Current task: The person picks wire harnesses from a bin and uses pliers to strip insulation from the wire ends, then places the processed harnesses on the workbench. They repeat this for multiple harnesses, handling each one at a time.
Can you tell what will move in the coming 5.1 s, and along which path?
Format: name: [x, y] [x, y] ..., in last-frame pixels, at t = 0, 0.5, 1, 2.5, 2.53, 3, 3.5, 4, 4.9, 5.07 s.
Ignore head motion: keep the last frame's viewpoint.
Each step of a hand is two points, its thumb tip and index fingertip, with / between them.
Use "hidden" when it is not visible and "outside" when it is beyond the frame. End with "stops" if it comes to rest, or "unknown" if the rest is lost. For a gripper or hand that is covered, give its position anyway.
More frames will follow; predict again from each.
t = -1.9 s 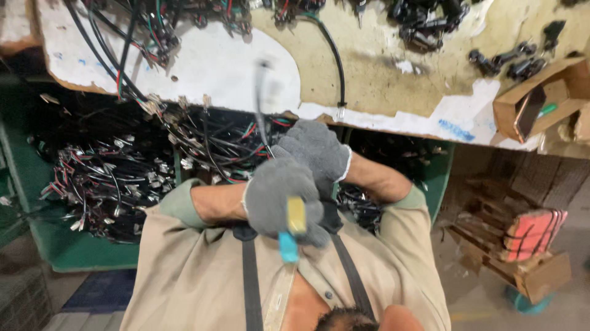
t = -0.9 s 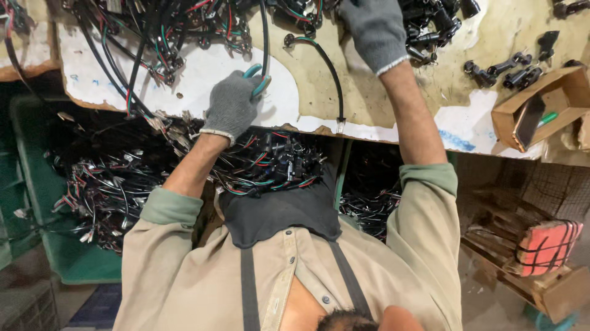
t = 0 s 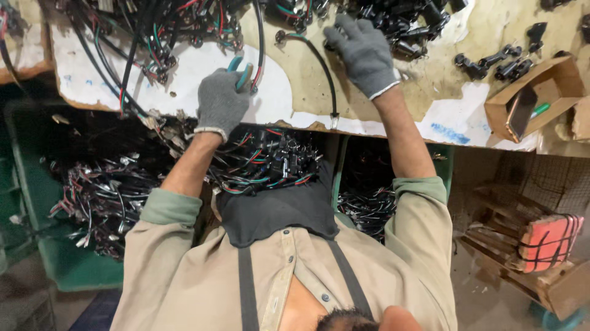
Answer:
teal-handled pliers: [240, 74] [257, 80] [262, 110] [294, 41] [292, 42] [247, 67] [248, 64] [278, 124] [284, 133] [177, 108]
black wire harness: [261, 39] [263, 39] [293, 75] hidden hidden hidden hidden hidden hidden hidden
black wire harness: [325, 69] [325, 69] [325, 69] [325, 69] [325, 69] [298, 107] [305, 103] [270, 172] [257, 181] [251, 149]
black ignition lock barrel: hidden [367, 37] [304, 131] hidden hidden hidden hidden hidden hidden hidden
black ignition lock barrel: hidden [344, 43] [344, 43] [344, 43] [344, 43] [355, 54] [336, 117] [308, 135] [306, 148] [308, 151]
left hand: [249, 84]/[248, 80] [262, 87]/[259, 78] [286, 129]/[289, 108] [303, 46]/[292, 41] [298, 42]/[289, 38] [258, 81]/[253, 77] [258, 74]/[262, 71] [297, 142]/[310, 117] [297, 151]/[292, 144] [239, 147]/[250, 147]
right hand: [335, 46]/[327, 28] [340, 24]/[349, 24] [288, 145]/[295, 111] [288, 166]/[279, 136] [292, 145]/[288, 118] [352, 62]/[361, 47] [314, 108]/[328, 104] [290, 164]/[295, 130] [288, 173]/[305, 144] [286, 171]/[305, 146]

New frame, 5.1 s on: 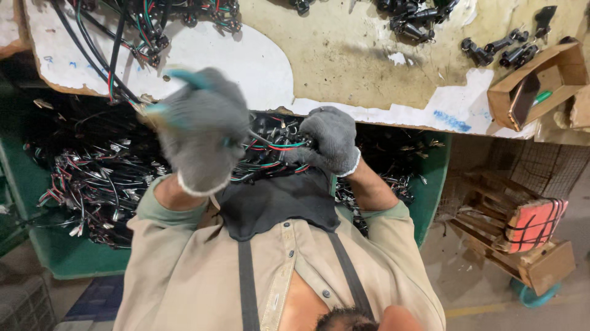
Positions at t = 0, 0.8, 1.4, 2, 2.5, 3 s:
teal-handled pliers: [175, 97] [272, 119] [282, 120] [293, 122] [296, 125] [269, 104]
black wire harness: [254, 140] [293, 128] [301, 136] hidden hidden [306, 134]
black ignition lock barrel: [311, 142] [317, 129] [321, 131] [320, 138] stops
left hand: [242, 138]/[252, 138] [296, 139]/[289, 124] [293, 145]/[294, 131] [303, 137]/[304, 120] [306, 140]/[309, 120] [297, 129]/[285, 125]
right hand: [286, 161]/[304, 135] [302, 135]/[308, 123] [302, 148]/[312, 122] [296, 157]/[298, 132] [288, 158]/[296, 120] [289, 152]/[293, 119]

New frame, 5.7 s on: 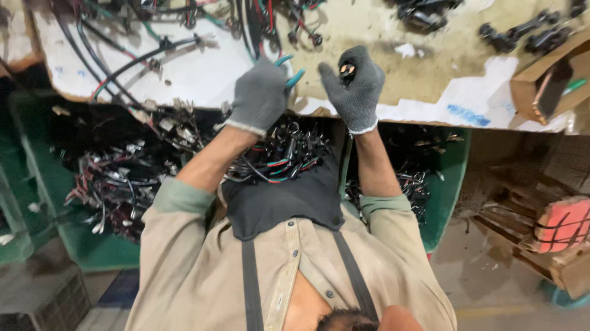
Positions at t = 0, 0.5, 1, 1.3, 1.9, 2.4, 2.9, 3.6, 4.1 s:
teal-handled pliers: [288, 72] [202, 75] [230, 78] [242, 59] [193, 76] [210, 108] [271, 218] [175, 30] [245, 78]
black wire harness: hidden hidden hidden [248, 26] [249, 50] [279, 69] [265, 112] hidden hidden
black ignition lock barrel: [347, 71] [351, 74] [355, 78] [358, 80] [311, 118] [294, 132] hidden hidden hidden
left hand: [291, 81]/[282, 75] [236, 91]/[223, 80] [242, 81]/[240, 74] [250, 74]/[240, 49] [235, 100]/[233, 68] [252, 118]/[246, 94] [320, 173]/[322, 159] [212, 44]/[198, 55] [253, 89]/[254, 81]

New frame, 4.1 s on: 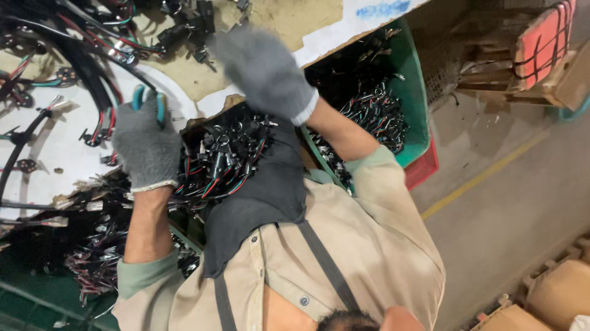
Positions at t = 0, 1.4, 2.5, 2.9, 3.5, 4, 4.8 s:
teal-handled pliers: [149, 104] [169, 153] [125, 139] [147, 129] [79, 162] [133, 168] [167, 118]
black wire harness: [124, 66] [195, 81] hidden hidden hidden hidden hidden
black wire harness: hidden hidden [125, 77] [134, 71] [120, 91] [188, 75] hidden
black ignition lock barrel: hidden hidden hidden hidden [235, 68] [228, 119] hidden
left hand: [164, 109]/[160, 101] [208, 159]/[187, 137] [132, 137]/[126, 131] [156, 129]/[153, 126] [143, 153]/[125, 133] [182, 148]/[164, 136] [161, 125]/[159, 130]
right hand: [228, 76]/[215, 52] [234, 167]/[228, 132] [254, 162]/[240, 156] [239, 114]/[218, 88] [210, 63]/[211, 54] [222, 145]/[221, 124] [205, 28]/[206, 23]

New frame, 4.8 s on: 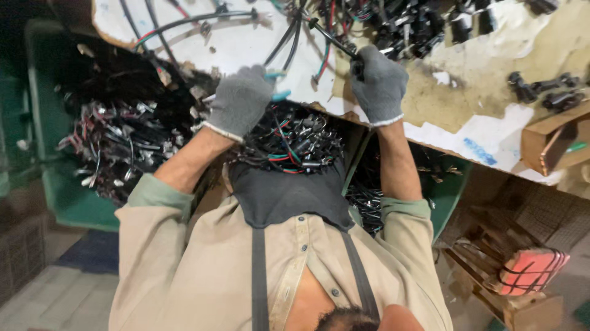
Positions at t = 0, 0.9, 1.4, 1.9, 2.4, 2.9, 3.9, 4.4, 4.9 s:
teal-handled pliers: [275, 85] [285, 68] [191, 97] [303, 102] [259, 63] [265, 48] [232, 116] [318, 70] [281, 60]
black wire harness: [290, 48] [329, 54] [337, 96] hidden hidden hidden hidden hidden hidden
black wire harness: hidden [298, 21] [298, 21] [290, 45] [291, 27] [284, 16] [324, 87] hidden hidden
black wire harness: hidden hidden [321, 41] [321, 41] [321, 41] [321, 41] [321, 41] [320, 29] [296, 22]
black ignition lock barrel: [356, 63] [337, 119] [318, 144] hidden hidden hidden hidden hidden hidden
black ignition lock barrel: hidden hidden hidden hidden [389, 42] [379, 107] [302, 153] hidden hidden
left hand: [266, 85]/[261, 87] [312, 105]/[321, 83] [242, 107]/[240, 105] [323, 121]/[320, 111] [275, 82]/[273, 73] [266, 64]/[270, 50] [301, 140]/[304, 132] [327, 92]/[313, 85] [287, 68]/[287, 65]
right hand: [356, 60]/[361, 58] [319, 118]/[336, 103] [297, 150]/[313, 133] [296, 186]/[299, 156] [378, 44]/[395, 47] [366, 88]/[382, 91] [298, 150]/[307, 139] [304, 163]/[305, 137] [367, 42]/[385, 34]

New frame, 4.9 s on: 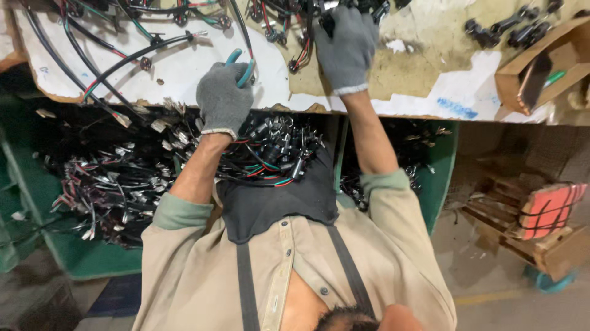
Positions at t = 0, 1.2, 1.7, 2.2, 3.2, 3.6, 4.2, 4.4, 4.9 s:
teal-handled pliers: [241, 68] [276, 223] [296, 59] [242, 72] [235, 99] [270, 117] [280, 99] [288, 19] [221, 36]
black wire harness: [243, 28] [245, 115] hidden hidden hidden hidden hidden hidden hidden
black wire harness: [310, 23] [310, 23] [311, 16] [278, 26] [273, 57] [302, 81] [216, 103] hidden hidden
black ignition lock barrel: hidden hidden hidden hidden [300, 116] [305, 128] hidden hidden hidden
left hand: [248, 75]/[247, 72] [313, 188]/[314, 184] [307, 63]/[293, 68] [246, 84]/[247, 76] [280, 114]/[279, 91] [295, 138]/[292, 110] [320, 133]/[308, 119] [303, 27]/[273, 24] [252, 36]/[243, 38]
right hand: [319, 28]/[335, 16] [274, 164]/[262, 140] [289, 189]/[286, 172] [370, 25]/[366, 21] [292, 120]/[294, 107] [285, 151]/[284, 112] [288, 177]/[280, 147] [285, 184]/[279, 167] [307, 184]/[303, 164]

